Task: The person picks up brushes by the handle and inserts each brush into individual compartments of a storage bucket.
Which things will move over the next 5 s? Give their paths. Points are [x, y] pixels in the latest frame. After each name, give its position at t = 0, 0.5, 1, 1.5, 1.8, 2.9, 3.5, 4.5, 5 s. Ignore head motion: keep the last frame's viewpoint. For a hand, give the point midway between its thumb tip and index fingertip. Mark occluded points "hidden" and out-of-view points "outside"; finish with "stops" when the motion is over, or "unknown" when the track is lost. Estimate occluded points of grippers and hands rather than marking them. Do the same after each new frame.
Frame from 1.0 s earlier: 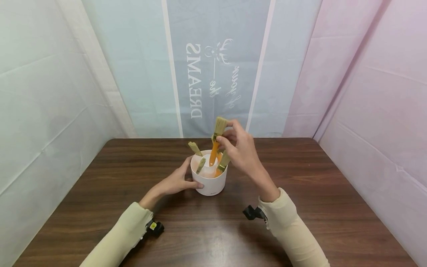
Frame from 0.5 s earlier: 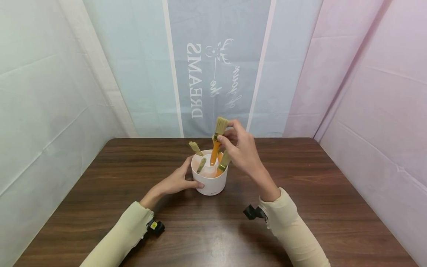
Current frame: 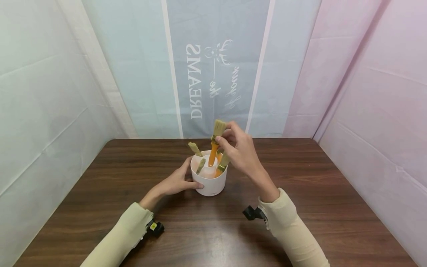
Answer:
paintbrush with orange handle: [216, 142] [214, 145] [214, 147] [213, 148] [213, 149] [210, 152] [209, 154] stops
right hand: [221, 136] [220, 138] [220, 141] [219, 141] [218, 138] [212, 142] [211, 144] stops

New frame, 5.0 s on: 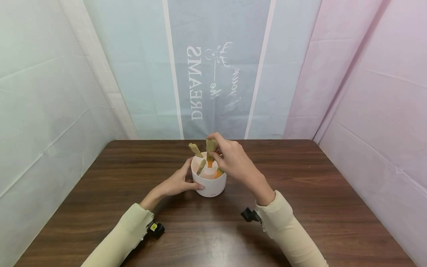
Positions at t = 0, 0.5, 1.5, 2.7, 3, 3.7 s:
right hand: [211, 148] [211, 149] [211, 151] [210, 156] stops

